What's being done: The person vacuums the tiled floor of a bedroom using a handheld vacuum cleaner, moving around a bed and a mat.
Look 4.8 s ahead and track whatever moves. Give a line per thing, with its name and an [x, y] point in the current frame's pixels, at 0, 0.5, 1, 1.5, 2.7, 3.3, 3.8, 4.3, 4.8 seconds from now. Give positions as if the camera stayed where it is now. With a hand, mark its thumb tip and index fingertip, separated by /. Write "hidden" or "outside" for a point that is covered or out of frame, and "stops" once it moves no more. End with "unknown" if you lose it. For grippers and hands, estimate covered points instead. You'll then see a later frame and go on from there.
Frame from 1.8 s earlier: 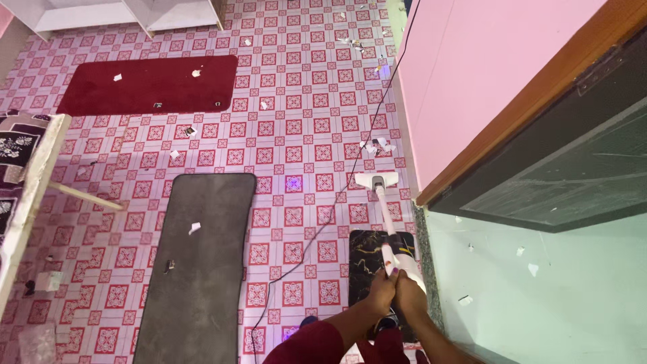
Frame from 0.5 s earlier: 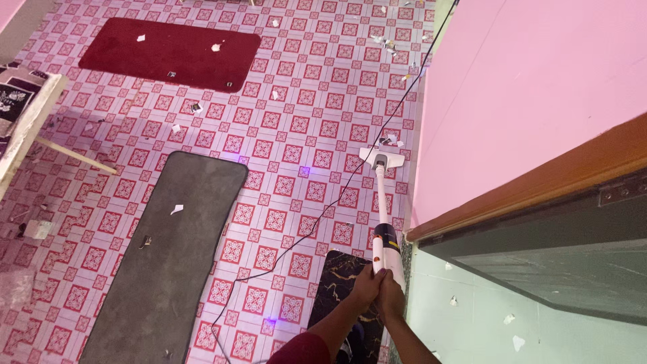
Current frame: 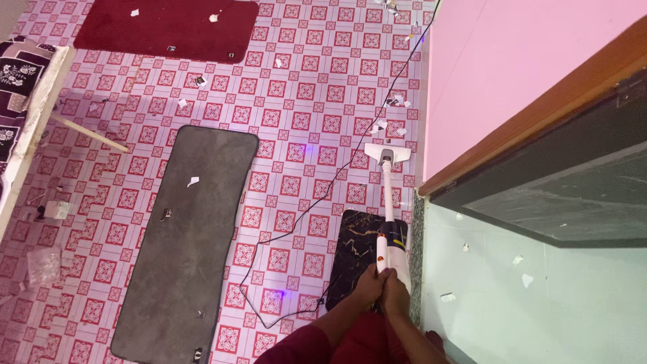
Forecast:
white stick vacuum cleaner: [391, 229] [357, 262] [344, 282] [364, 258] [393, 198] [361, 256] [320, 289] [294, 324] outside
left hand: [387, 271]/[385, 271] [354, 291]/[359, 290] [345, 314]/[344, 311] [361, 288]/[363, 291] [410, 231]/[394, 232] [373, 296]/[365, 292] [322, 314]/[325, 315] [288, 358]/[297, 355] outside
right hand: [382, 275]/[388, 276] [349, 306]/[357, 303] [337, 322]/[349, 320] [355, 299]/[363, 297] [393, 238]/[397, 238] [362, 304]/[367, 299] [308, 339]/[319, 332] outside outside

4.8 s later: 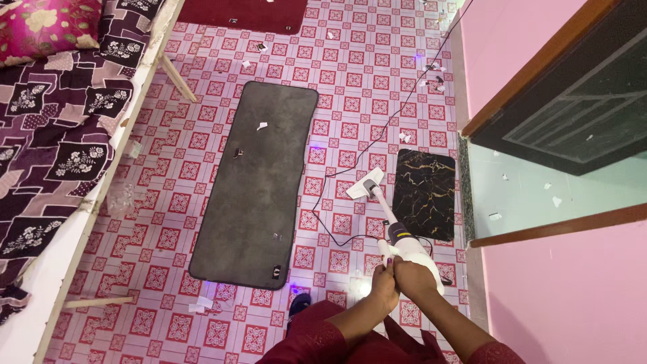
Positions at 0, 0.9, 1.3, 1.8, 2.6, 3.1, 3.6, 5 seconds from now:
white stick vacuum cleaner: [396, 230] [352, 299] [319, 350] outside [321, 307] [283, 287] [263, 256] [337, 219]
left hand: [389, 259]/[394, 261] [345, 329]/[343, 326] outside outside [291, 324]/[291, 325] [246, 310]/[256, 305] [232, 263]/[234, 265] [310, 211]/[307, 215]
right hand: [397, 271]/[402, 268] [337, 346]/[346, 344] outside outside [272, 316]/[282, 324] [243, 298]/[251, 307] [221, 250]/[229, 259] [303, 197]/[307, 207]

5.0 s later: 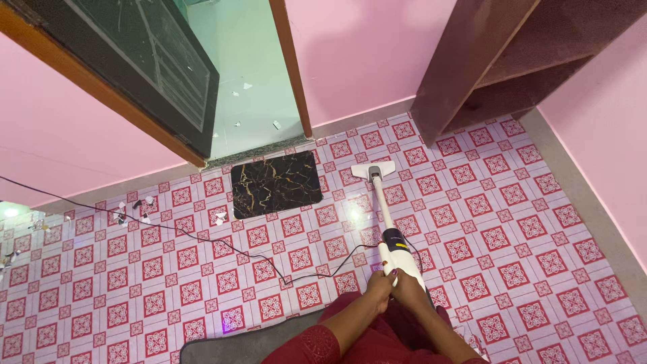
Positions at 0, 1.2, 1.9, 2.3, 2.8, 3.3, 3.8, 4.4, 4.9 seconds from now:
white stick vacuum cleaner: [392, 236] [382, 279] outside outside [345, 329] [340, 302] [360, 283] [379, 266] [376, 214]
left hand: [395, 269]/[398, 273] [387, 311]/[387, 312] outside outside outside/[341, 363] [334, 340]/[333, 336] [356, 323]/[355, 319] [387, 309]/[381, 303] [370, 253]/[366, 252]
right hand: [387, 282]/[392, 275] [373, 330]/[384, 321] outside outside outside [327, 349]/[333, 349] [351, 332]/[356, 327] [379, 315]/[381, 316] [364, 256]/[366, 258]

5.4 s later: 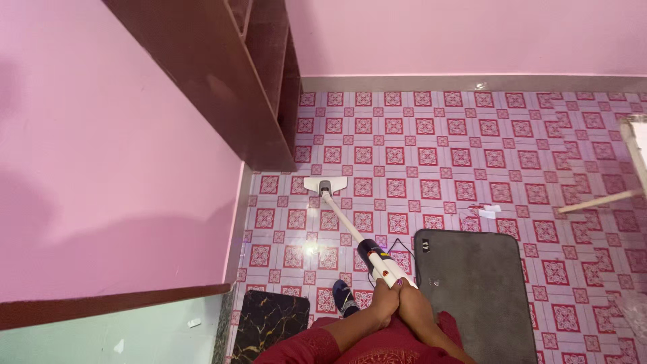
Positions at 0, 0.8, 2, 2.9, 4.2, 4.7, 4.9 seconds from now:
white stick vacuum cleaner: [367, 247] [385, 267] [361, 198] [386, 118] [409, 86] [433, 83] [439, 84]
left hand: [399, 279]/[393, 280] [399, 305]/[399, 301] [362, 229]/[360, 231] [389, 148]/[386, 152] [395, 113]/[395, 118] [413, 100]/[412, 107] [417, 99]/[414, 106]
right hand: [400, 289]/[403, 286] [394, 305]/[393, 312] [346, 234]/[359, 233] [375, 142]/[383, 146] [384, 92]/[390, 96] [406, 91]/[411, 98] [409, 95]/[413, 100]

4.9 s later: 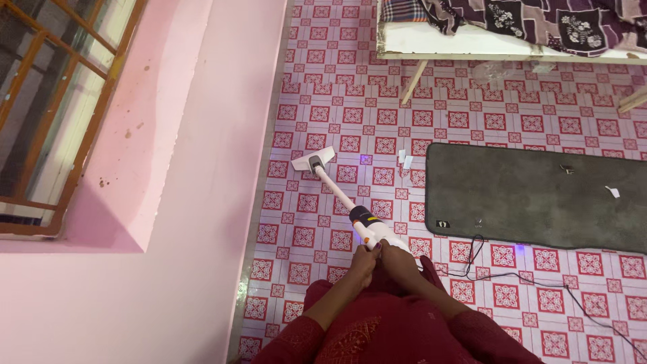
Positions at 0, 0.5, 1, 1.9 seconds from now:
white stick vacuum cleaner: [359, 214] [361, 227] [353, 244] [415, 302]
left hand: [378, 244]/[377, 246] [384, 257]/[383, 259] [368, 277]/[368, 279] [435, 346]/[432, 349]
right hand: [380, 256]/[384, 250] [379, 275]/[387, 263] [361, 290]/[370, 284] outside/[438, 361]

